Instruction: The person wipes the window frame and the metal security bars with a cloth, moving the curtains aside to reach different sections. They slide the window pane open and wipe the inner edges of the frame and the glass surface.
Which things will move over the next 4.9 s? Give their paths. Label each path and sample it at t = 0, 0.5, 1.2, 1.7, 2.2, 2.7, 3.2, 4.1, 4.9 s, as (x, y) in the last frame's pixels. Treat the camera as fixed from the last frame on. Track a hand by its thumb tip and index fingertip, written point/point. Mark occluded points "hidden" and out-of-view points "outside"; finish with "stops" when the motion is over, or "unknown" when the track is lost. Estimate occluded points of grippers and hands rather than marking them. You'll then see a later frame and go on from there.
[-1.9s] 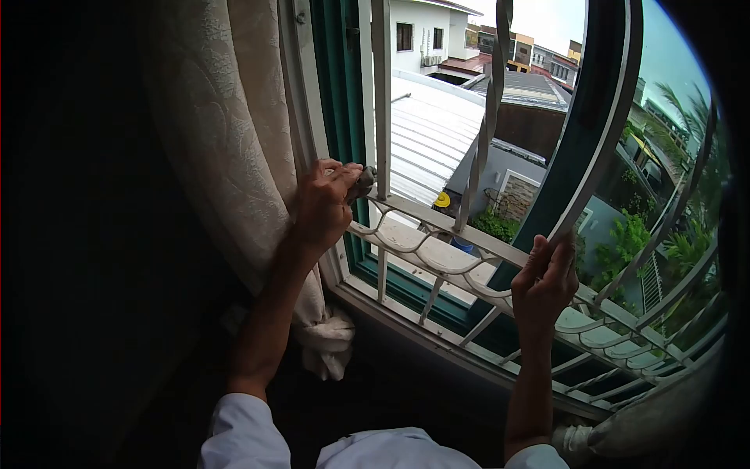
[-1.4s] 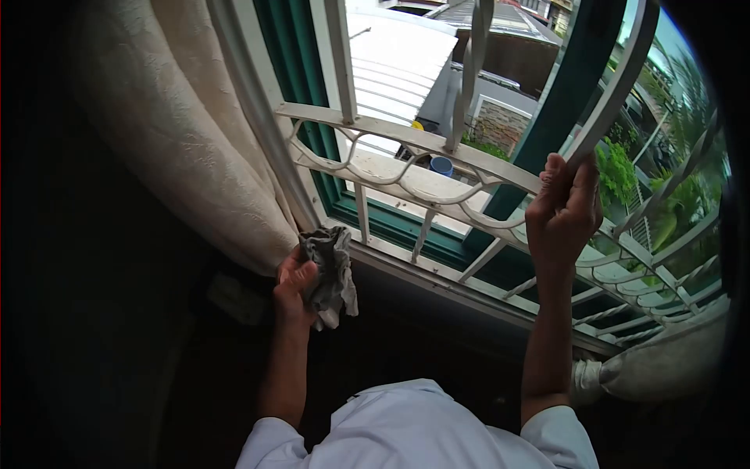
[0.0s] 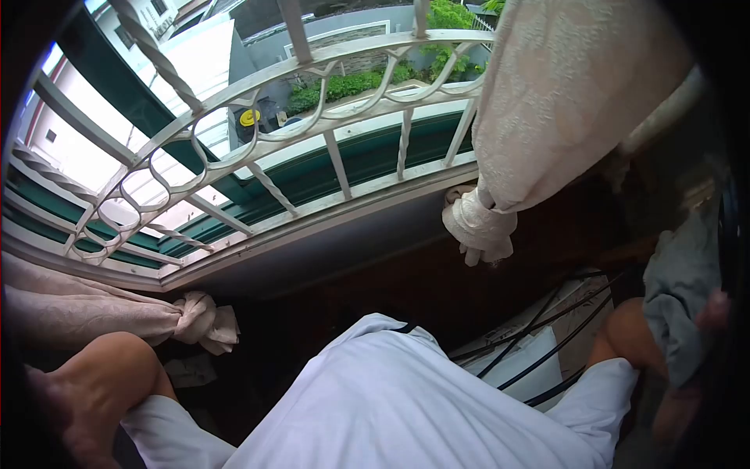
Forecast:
gray cloth: (683, 293) hidden hidden hidden hidden (281, 324) (325, 333) (344, 320) (288, 309)

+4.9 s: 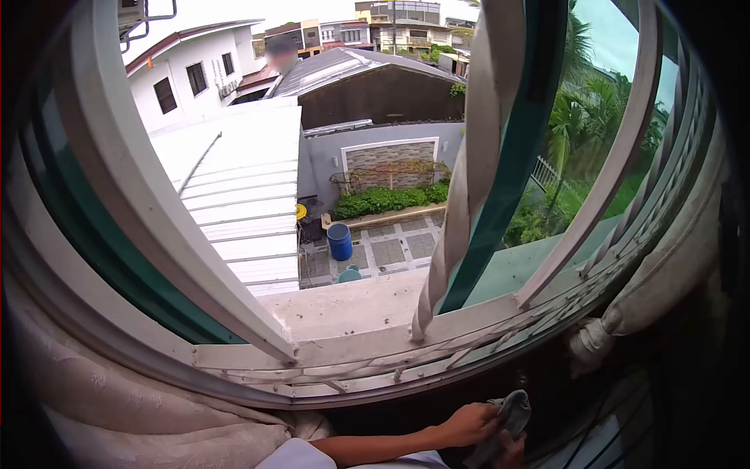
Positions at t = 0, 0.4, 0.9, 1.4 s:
gray cloth: (506, 422) (506, 409) (509, 386) (517, 408)
left hand: (498, 414)/(494, 412) (479, 428)/(489, 417) (454, 419)/(460, 407) (458, 403)/(466, 384)
right hand: (500, 433)/(503, 422) (495, 413)/(515, 394) (529, 392)/(530, 373) (562, 410)/(554, 398)

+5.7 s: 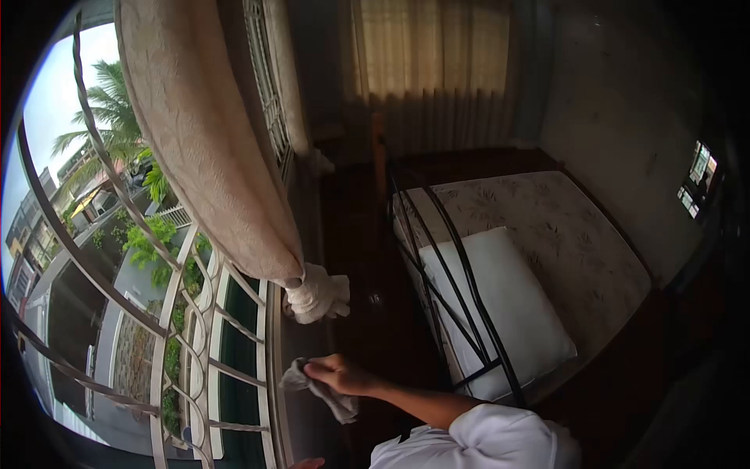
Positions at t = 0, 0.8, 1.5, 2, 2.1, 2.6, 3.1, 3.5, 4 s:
gray cloth: hidden (363, 333) (377, 316) (376, 328) (380, 325) (324, 341) (306, 413) (293, 435) hidden

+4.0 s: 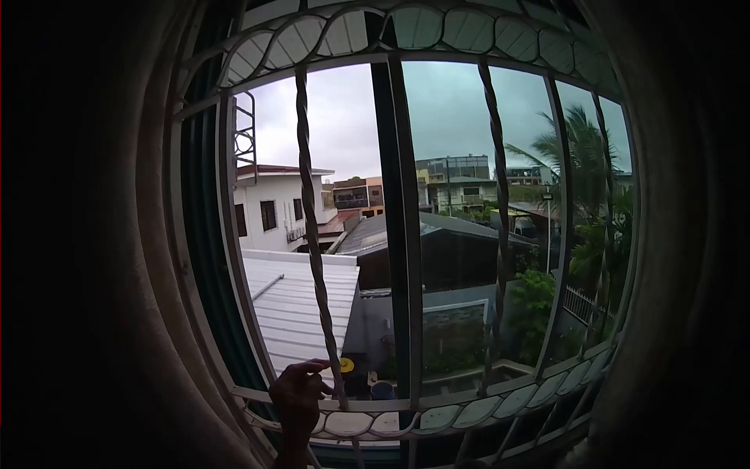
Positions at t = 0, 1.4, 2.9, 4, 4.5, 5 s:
gray cloth: hidden (332, 456) outside outside outside outside
left hand: (315, 377)/(315, 367) outside/(327, 459) outside outside outside outside

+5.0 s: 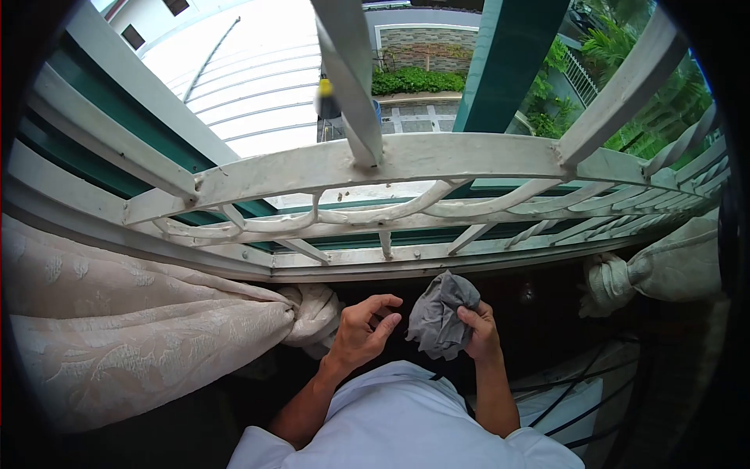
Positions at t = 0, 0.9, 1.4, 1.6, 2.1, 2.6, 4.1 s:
gray cloth: (442, 314) (453, 325) (481, 322) (483, 316) (477, 318) (466, 313) (392, 241)
left hand: (398, 315)/(399, 298) (367, 258)/(375, 248) (407, 182)/(410, 167) (436, 177)/(431, 151) (459, 178)/(449, 162) (443, 168)/(441, 159) (424, 181)/(426, 174)
right hand: (460, 306)/(448, 294) (461, 314)/(454, 306) (493, 311)/(486, 303) (497, 306)/(488, 298) (488, 307)/(481, 297) (489, 308)/(475, 300) (428, 200)/(435, 199)

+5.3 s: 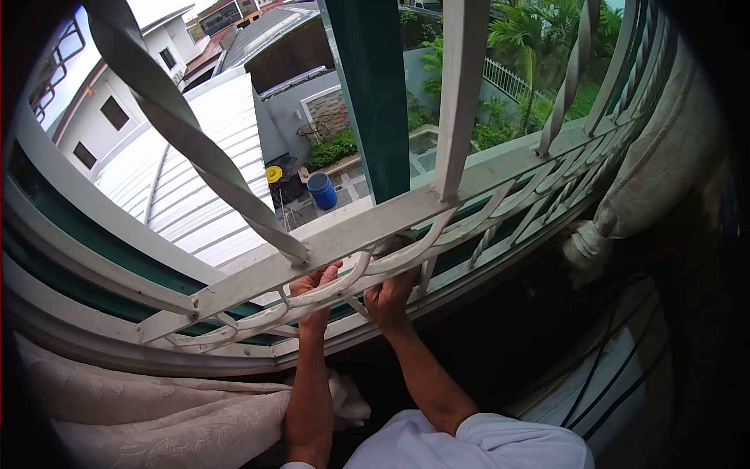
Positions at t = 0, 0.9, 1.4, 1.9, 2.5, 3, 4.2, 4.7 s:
gray cloth: (390, 247) (387, 248) (391, 215) (395, 184) (384, 290) (409, 310) (356, 159) (361, 112)
left hand: (334, 263)/(337, 262) (337, 270)/(340, 270) (334, 274)/(337, 273) (337, 277)/(343, 276) (347, 330)/(345, 325) (405, 313)/(394, 296) (412, 160)/(373, 133) (388, 122)/(346, 107)
right hand: (370, 263)/(381, 245) (376, 260)/(387, 247) (375, 232)/(394, 218) (372, 224)/(376, 203) (389, 291)/(389, 279) (431, 326)/(426, 284) (517, 116)/(459, 70) (476, 125)/(394, 125)

